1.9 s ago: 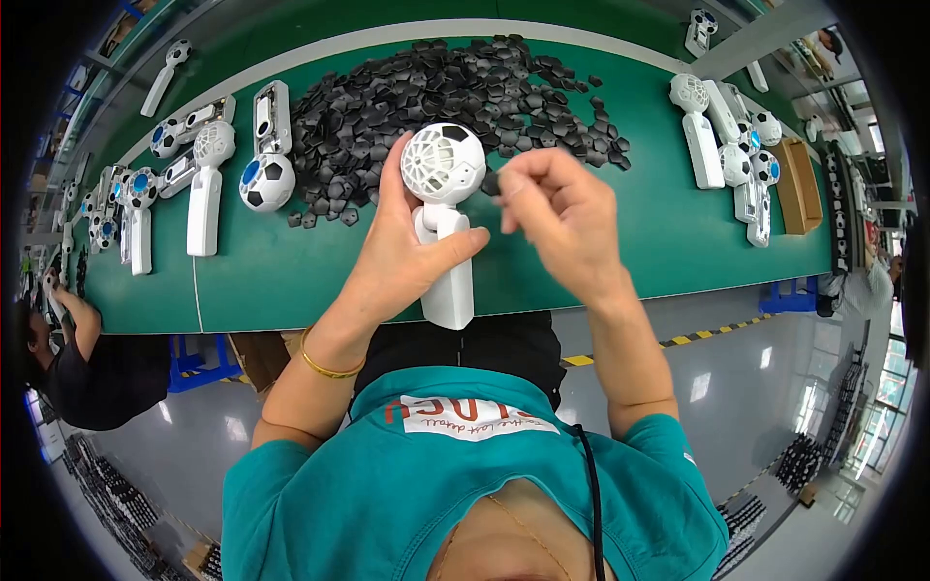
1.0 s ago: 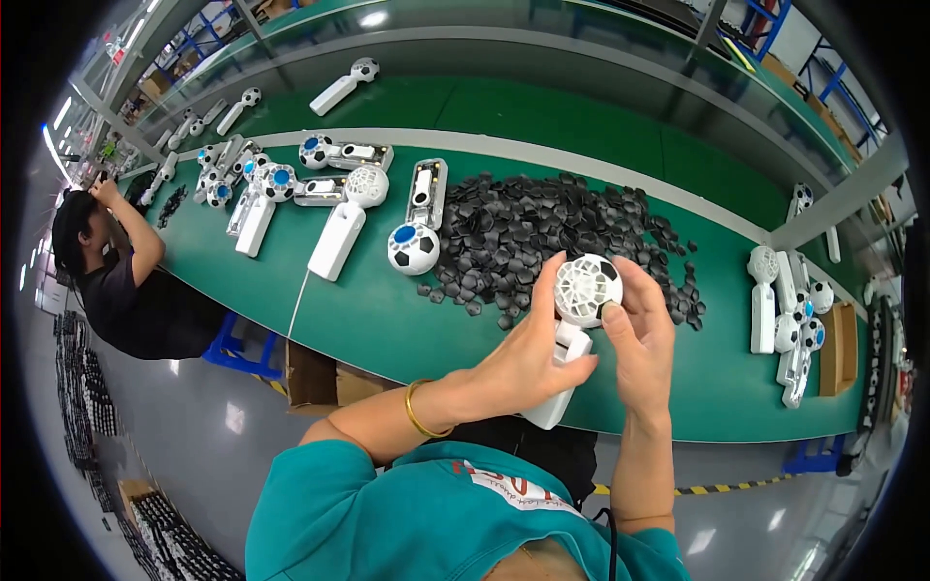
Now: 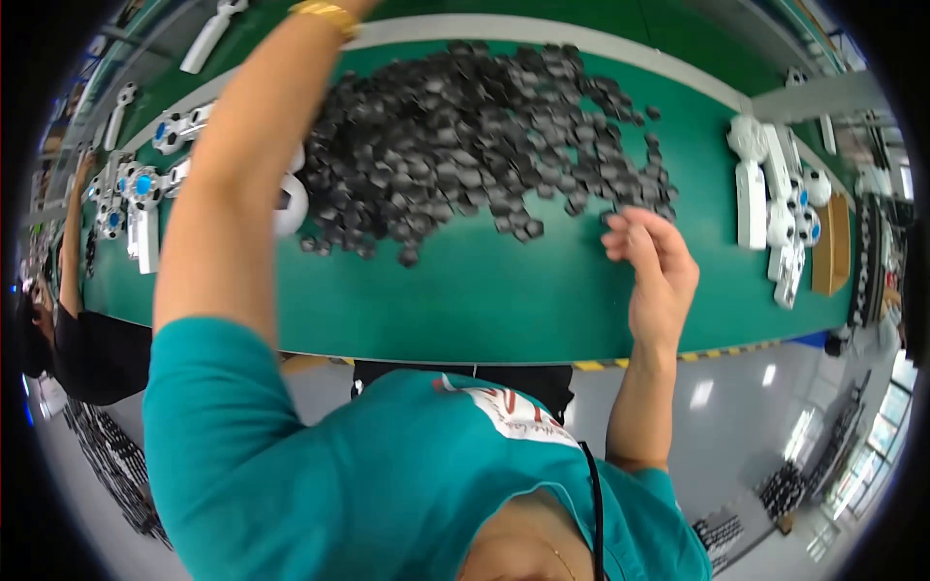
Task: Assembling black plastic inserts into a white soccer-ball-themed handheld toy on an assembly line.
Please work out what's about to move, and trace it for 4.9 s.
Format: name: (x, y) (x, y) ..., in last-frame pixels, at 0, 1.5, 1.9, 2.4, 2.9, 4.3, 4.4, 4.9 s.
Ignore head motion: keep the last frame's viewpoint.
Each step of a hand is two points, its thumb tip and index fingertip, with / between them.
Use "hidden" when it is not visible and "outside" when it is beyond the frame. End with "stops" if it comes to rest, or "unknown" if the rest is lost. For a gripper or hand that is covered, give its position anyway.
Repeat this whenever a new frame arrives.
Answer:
white soccer-ball handheld fan: (291, 198) (323, 242) (371, 241) (409, 243) (408, 241) (397, 236) (395, 235) (401, 223)
black pentagon insert: hidden hidden (500, 199) (459, 311) (463, 311) (445, 303) (444, 302) (448, 268)
black pentagon insert: hidden hidden hidden hidden hidden (560, 216) (560, 211) (513, 274)
left hand: outside (308, 275)/(369, 188) (373, 270)/(404, 201) (400, 268)/(430, 228) (406, 265)/(434, 229) (388, 253)/(422, 224) (388, 250)/(419, 226) (375, 221)/(425, 205)
right hand: (637, 230)/(629, 212) (509, 230)/(508, 214) (508, 217)/(509, 206) (462, 300)/(462, 286) (459, 305)/(474, 293) (570, 223)/(572, 211) (567, 219)/(567, 205) (519, 282)/(515, 267)

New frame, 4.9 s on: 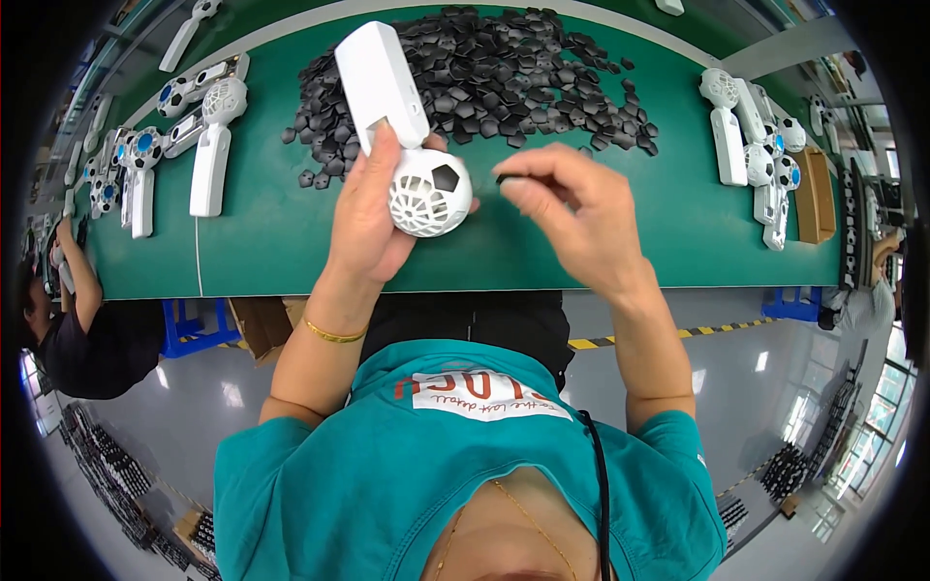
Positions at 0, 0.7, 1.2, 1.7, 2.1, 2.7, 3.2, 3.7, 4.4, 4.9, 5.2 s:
white soccer-ball handheld fan: (401, 134) (405, 141) (395, 149) (392, 132) (382, 135) (397, 137) (389, 143) (428, 210) (418, 210) (421, 198) (422, 198)
black pentagon insert: (445, 177) (450, 163) (447, 177) (433, 163) (409, 128) (420, 104) (405, 114) hidden hidden hidden hidden
black pentagon insert: (509, 179) (471, 208) (475, 217) (453, 210) (444, 168) (464, 134) (449, 146) hidden hidden hidden hidden
black pentagon insert: hidden (583, 154) (583, 154) (586, 152) (547, 161) (455, 187) (447, 199) (453, 167) (461, 131) (442, 105) (441, 101)
left hand: (377, 128)/(423, 122) (372, 132)/(423, 118) (365, 148)/(414, 120) (361, 128)/(419, 108) (353, 116)/(398, 107) (363, 106)/(427, 108) (348, 122)/(401, 106) (361, 340)/(389, 227) (462, 216)/(434, 138) (418, 154)/(434, 134) (418, 149)/(436, 133)
right hand: (514, 185)/(510, 172) (470, 216)/(484, 197) (472, 218)/(493, 195) (582, 159)/(582, 138) (587, 156)/(592, 153) (457, 196)/(473, 189) (435, 187)/(484, 115) (479, 278)/(470, 148) (549, 137)/(546, 118) stops

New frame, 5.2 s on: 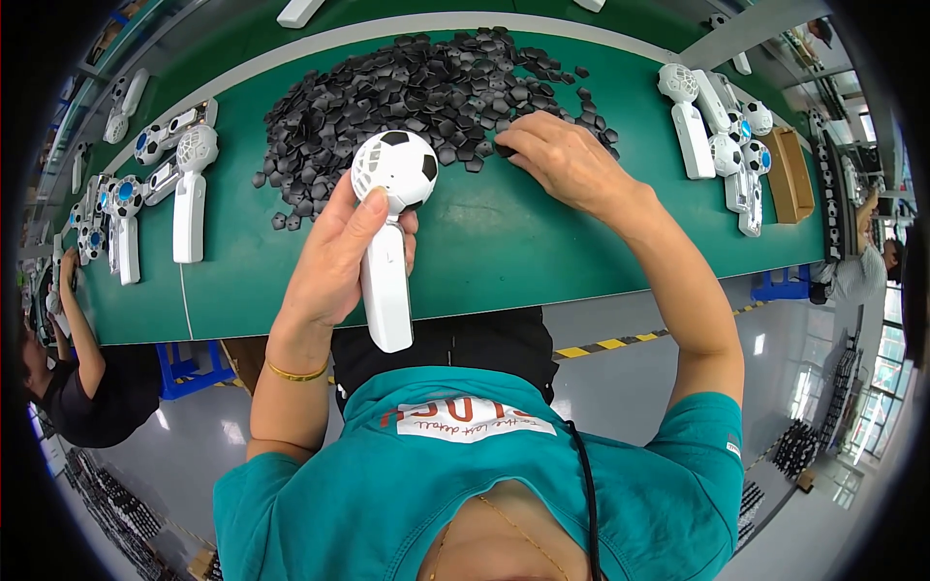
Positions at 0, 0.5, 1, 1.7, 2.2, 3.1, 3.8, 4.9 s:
white soccer-ball handheld fan: (389, 232) (401, 221) (420, 220) (399, 132) outside outside outside hidden
white soccer-ball handheld fan: (128, 105) (128, 105) (128, 105) (128, 105) (128, 105) (223, 25) (288, 141) (376, 155)
black pentagon insert: (504, 150) (476, 138) (435, 178) (435, 89) hidden hidden hidden hidden
black pentagon insert: hidden hidden hidden hidden hidden hidden (531, 135) (498, 191)
left hand: (377, 188)/(397, 167) (398, 188)/(399, 156) (434, 200)/(398, 136) (427, 109)/(381, 30) outside (209, 35)/(214, 43) (246, 179)/(296, 131) (348, 177)/(381, 154)
right hand: (517, 156)/(509, 139) (484, 148)/(478, 137) (442, 180)/(438, 156) (434, 80)/(443, 34) (574, 127)/(564, 117) (599, 146)/(596, 136) (537, 141)/(539, 125) (510, 205)/(505, 193)

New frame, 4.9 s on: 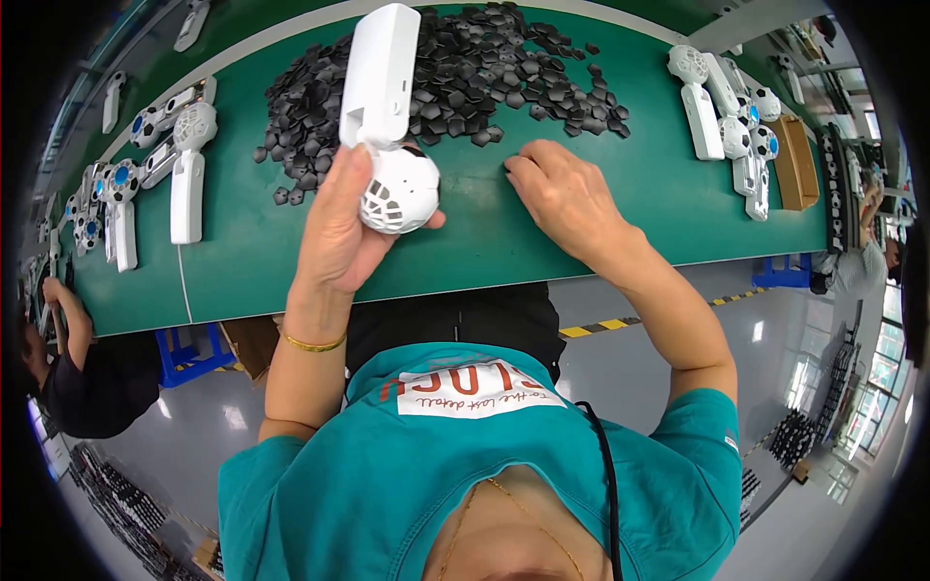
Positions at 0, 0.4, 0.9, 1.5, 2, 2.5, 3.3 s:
white soccer-ball handheld fan: (384, 128) (381, 134) (397, 141) (369, 143) (344, 146) (343, 147) (345, 129)
black pentagon insert: (509, 166) (494, 172) (428, 217) (394, 216) (378, 176) stops
left hand: (356, 147)/(390, 125) (371, 153)/(396, 123) (393, 178)/(401, 139) (377, 184)/(378, 145) (337, 152)/(364, 131) (345, 151)/(374, 130) (332, 153)/(360, 127)
right hand: (521, 180)/(516, 167) (505, 173)/(503, 159) (433, 213)/(442, 197) (501, 138)/(501, 120) (508, 135)/(504, 122) (423, 208)/(431, 189) (490, 147)/(496, 120)

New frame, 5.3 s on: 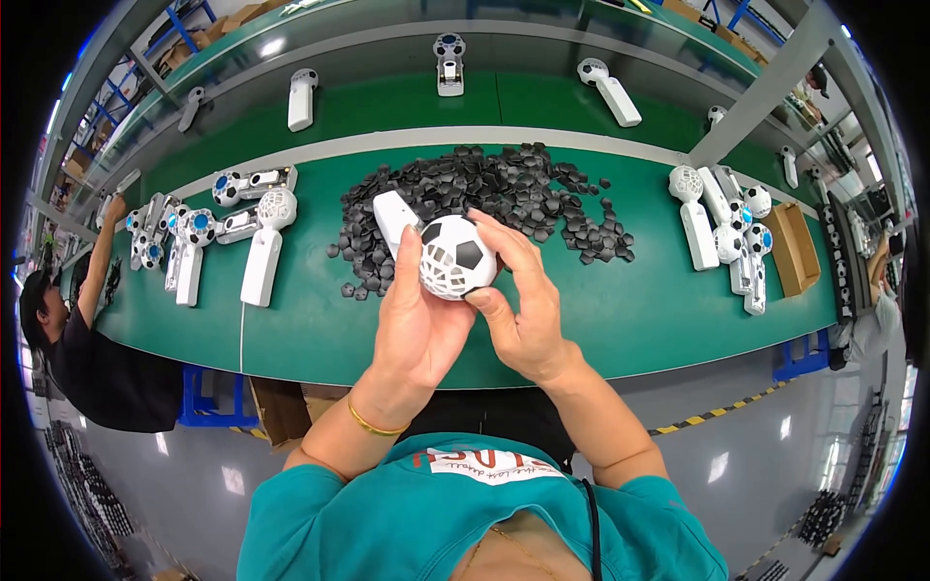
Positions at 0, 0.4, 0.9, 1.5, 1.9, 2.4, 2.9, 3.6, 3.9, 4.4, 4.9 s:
white soccer-ball handheld fan: (426, 244) (432, 269) (448, 333) (442, 287) (463, 284) (474, 265) (449, 153) (357, 90) (383, 82) stops
white soccer-ball handheld fan: (450, 65) (450, 65) (450, 65) (450, 65) (450, 65) (450, 65) (450, 65) (579, 69) (540, 88) (460, 204) (422, 253)
black pentagon insert: (432, 232) (446, 262) hidden hidden hidden hidden hidden hidden hidden hidden hidden
black pentagon insert: (468, 254) (475, 301) hidden hidden hidden hidden hidden hidden hidden hidden hidden
black pentagon insert: hidden hidden hidden (532, 237) (483, 260) (493, 235) (476, 129) hidden hidden hidden hidden
left hand: (399, 230)/(451, 218) (399, 292)/(435, 278) (474, 363)/(479, 266) (477, 292)/(436, 225) (502, 292)/(448, 216) (510, 283)/(440, 205) (478, 167)/(431, 91) (372, 79)/(351, 55) (470, 113)/(490, 55) (453, 240)/(458, 206) (420, 275)/(436, 260)
right hand: (473, 284)/(498, 232) (456, 343)/(463, 248) (521, 280)/(511, 258) (530, 236)/(540, 240) (486, 260)/(494, 258) (496, 234)/(506, 234) (483, 115)/(485, 95) (584, 96)/(599, 83) (597, 110)/(581, 108) (582, 225)/(575, 215) (552, 236)/(557, 228)

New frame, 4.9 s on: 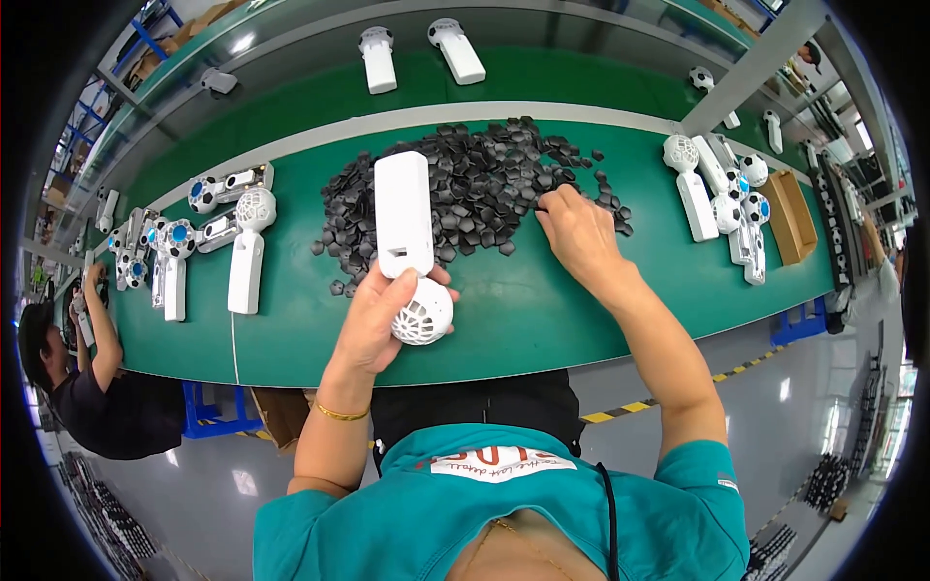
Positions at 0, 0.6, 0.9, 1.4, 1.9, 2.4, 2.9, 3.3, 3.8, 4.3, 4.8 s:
white soccer-ball handheld fan: (408, 250) (412, 250) (405, 228) (423, 246) (429, 273) (403, 260) (396, 255) (396, 262) (403, 262) (398, 247) (396, 252)
black pentagon insert: hidden hidden (485, 272) (466, 301) (460, 338) (442, 305) (439, 274) (435, 270) (442, 291) (431, 276) (432, 280)
black pentagon insert: hidden hidden hidden hidden hidden hidden (468, 312) (458, 306) (459, 325) (450, 311) (449, 315)
left hand: (409, 268)/(424, 249) (416, 260)/(427, 242) (410, 240)/(426, 224) (418, 258)/(440, 242) (418, 287)/(435, 270) (393, 267)/(419, 255) (379, 254)/(410, 240) (377, 259)/(416, 242) (384, 266)/(422, 248) (374, 252)/(407, 232) (377, 254)/(406, 236)
right hand: (545, 211)/(549, 202) (546, 215)/(545, 208) (490, 265)/(490, 261) (467, 300)/(475, 286) (460, 338)/(464, 311) (514, 238)/(524, 232) (469, 306)/(479, 300) (457, 308)/(470, 299) (462, 319)/(473, 297) (568, 210)/(572, 195) (568, 209)/(571, 196)

